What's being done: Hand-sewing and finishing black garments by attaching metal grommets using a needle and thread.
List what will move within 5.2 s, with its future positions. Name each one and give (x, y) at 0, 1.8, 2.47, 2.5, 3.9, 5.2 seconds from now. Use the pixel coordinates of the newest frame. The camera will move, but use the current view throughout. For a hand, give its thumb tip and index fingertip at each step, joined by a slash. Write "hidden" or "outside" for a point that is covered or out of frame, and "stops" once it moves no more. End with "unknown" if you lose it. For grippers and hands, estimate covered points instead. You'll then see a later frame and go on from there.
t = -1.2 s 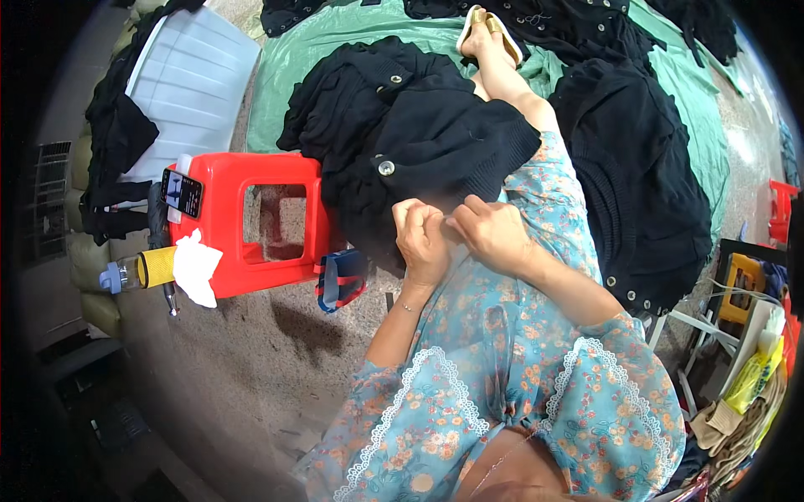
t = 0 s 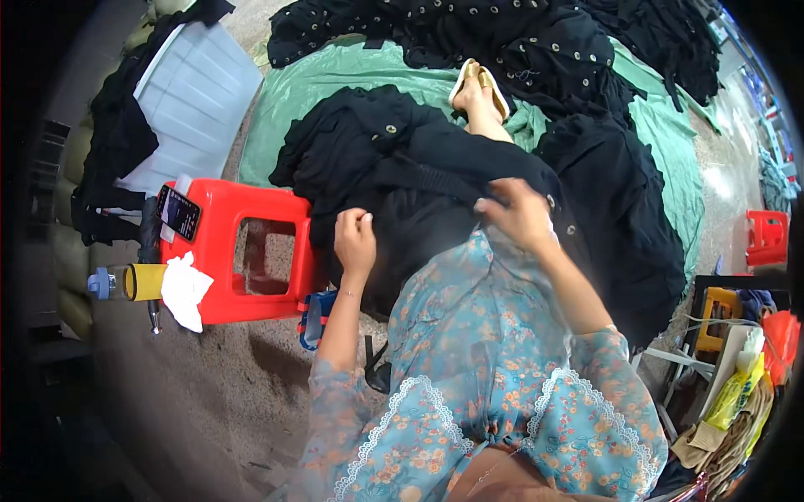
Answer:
black buttoned cardigan: (440, 201) (643, 213) (610, 218) stops
black buttoned cardigan: hidden hidden (362, 175) (362, 175) (369, 205) (408, 20)
left hand: (367, 215)/(363, 216) (540, 171)/(546, 171) (390, 235)/(385, 222) (390, 233)/(384, 224) (389, 157)/(390, 89) unknown
right hand: (482, 204)/(496, 182) (624, 367)/(630, 357) (500, 233)/(494, 225) (489, 238)/(482, 231) (386, 135)/(399, 140) unknown

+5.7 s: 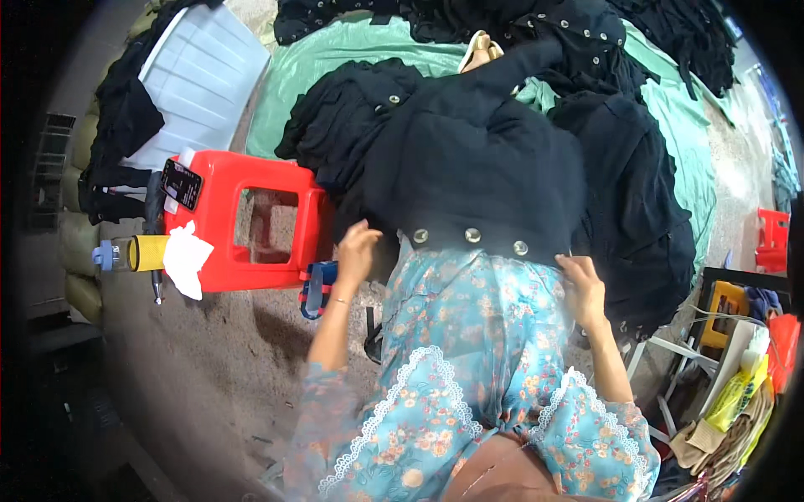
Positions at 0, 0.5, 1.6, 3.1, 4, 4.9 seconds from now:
black buttoned cardigan: (475, 169) (458, 171) (469, 176) (475, 174) (477, 174) (481, 177)
small thread snips: (572, 256) (508, 204) (430, 239) (491, 228) (505, 208) (467, 238)
left hand: (371, 237)/(376, 232) (439, 252)/(438, 223) (410, 237)/(411, 243) (458, 232)/(457, 231) (472, 257)/(468, 237) (438, 248)/(437, 245)
right hand: (571, 284)/(560, 259) (491, 211)/(485, 203) (435, 244)/(439, 234) (490, 229)/(491, 227) (510, 209)/(502, 214) (468, 243)/(470, 235)

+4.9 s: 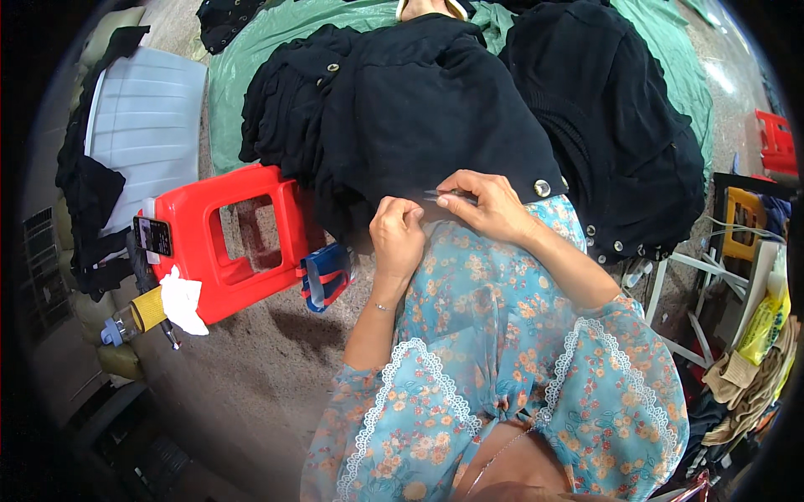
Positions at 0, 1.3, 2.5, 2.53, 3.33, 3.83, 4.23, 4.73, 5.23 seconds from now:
small thread snips: (442, 195) (436, 206) (435, 170) (433, 170) (407, 182) (410, 174) (404, 184) (399, 204) (398, 200)
left hand: (416, 211)/(415, 209) (421, 199)/(418, 204) (411, 210)/(412, 189) (408, 206)/(410, 190) (366, 188)/(377, 198) (411, 203)/(401, 185) (397, 206)/(390, 202) (383, 196)/(385, 201) (385, 196)/(385, 202)
right hand: (444, 201)/(445, 189) (446, 215)/(450, 208) (436, 168)/(437, 175) (436, 169)/(437, 175) (413, 180)/(420, 175) (415, 173)/(418, 175) (408, 183)/(414, 181) (406, 210)/(413, 201) (411, 206)/(413, 197)

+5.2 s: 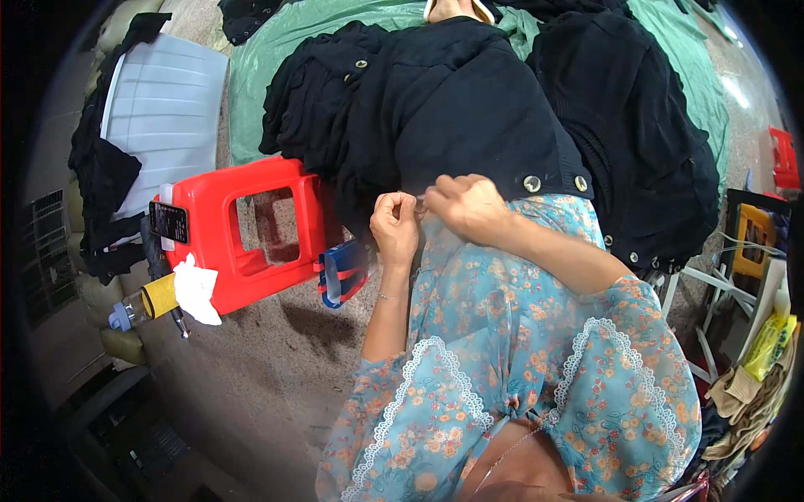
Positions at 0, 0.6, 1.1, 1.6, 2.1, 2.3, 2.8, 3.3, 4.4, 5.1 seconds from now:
black buttoned cardigan: (467, 117) (456, 118) (446, 114) (444, 110) (445, 107) (445, 108) (446, 109) (444, 107) (440, 109) (423, 113)
small thread snips: (423, 201) (465, 132) (447, 156) (424, 177) (444, 142) (436, 150) (424, 164) (421, 175) (471, 124) (438, 154)
left hand: (409, 196)/(408, 201) (370, 206)/(368, 204) (427, 192)/(432, 175) (405, 174)/(407, 174) (385, 171)/(385, 176) (434, 191)/(429, 159) (413, 189)/(410, 181) (404, 178)/(402, 183) (377, 192)/(380, 182) (414, 184)/(414, 178)
right hand: (435, 207)/(438, 198) (474, 133)/(463, 143) (452, 155)/(448, 164) (431, 188)/(439, 177) (446, 149)/(448, 150) (444, 152)/(440, 159) (430, 165)/(432, 167) (424, 180)/(428, 170) (478, 123)/(468, 134) (441, 154)/(442, 160)

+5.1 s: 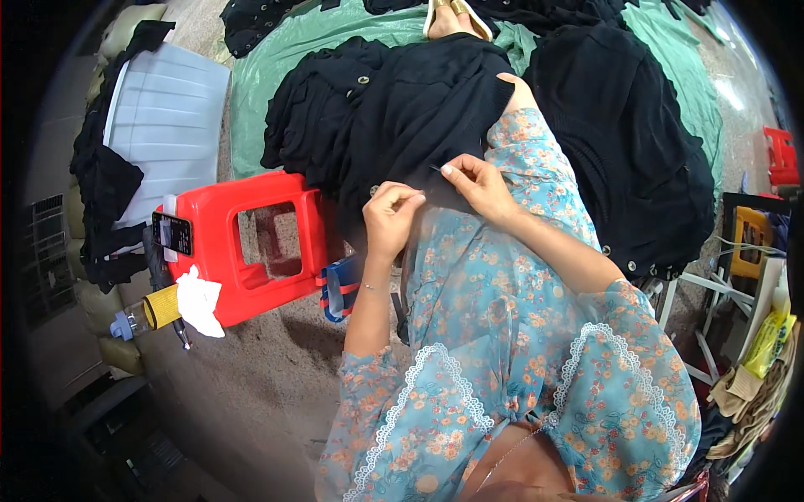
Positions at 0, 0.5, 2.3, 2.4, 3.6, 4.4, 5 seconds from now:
small thread snips: (440, 169) (418, 195) (416, 211) (416, 211) (474, 160) (456, 176) (453, 181)
left hand: (417, 199)/(417, 193) (405, 187)/(404, 190) (403, 200)/(405, 205) (403, 200)/(405, 204) (465, 216)/(457, 198) (460, 218)/(452, 201) (448, 209)/(448, 204)
right hand: (443, 169)/(444, 175) (423, 203)/(434, 194) (425, 217)/(433, 208) (427, 218)/(433, 209) (482, 158)/(476, 172) (465, 172)/(461, 184) (459, 181)/(460, 191)

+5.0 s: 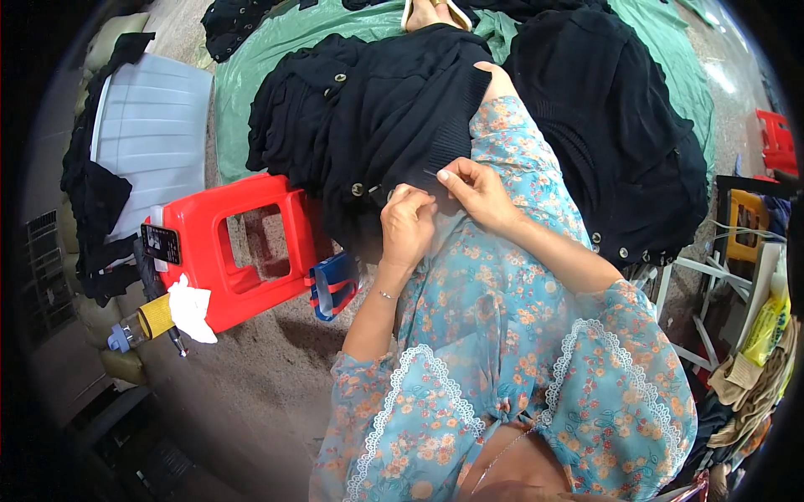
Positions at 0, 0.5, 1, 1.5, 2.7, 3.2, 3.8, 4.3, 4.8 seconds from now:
black buttoned cardigan: (408, 119) (408, 120) (408, 118) (405, 117) (432, 100) (555, 16) (674, 58) (610, 117) (610, 117)
small thread snips: (433, 174) (430, 188) (435, 199) (501, 131) hidden hidden hidden hidden hidden
left hand: (429, 204)/(429, 198) (419, 194)/(419, 197) (418, 193)/(418, 197) (369, 188)/(386, 195) (365, 166)/(344, 146) (343, 1)/outside unknown
right hand: (439, 174)/(441, 184) (438, 189)/(442, 194) (441, 206)/(453, 200) (488, 131)/(494, 125) (461, 170)/(454, 150) unknown

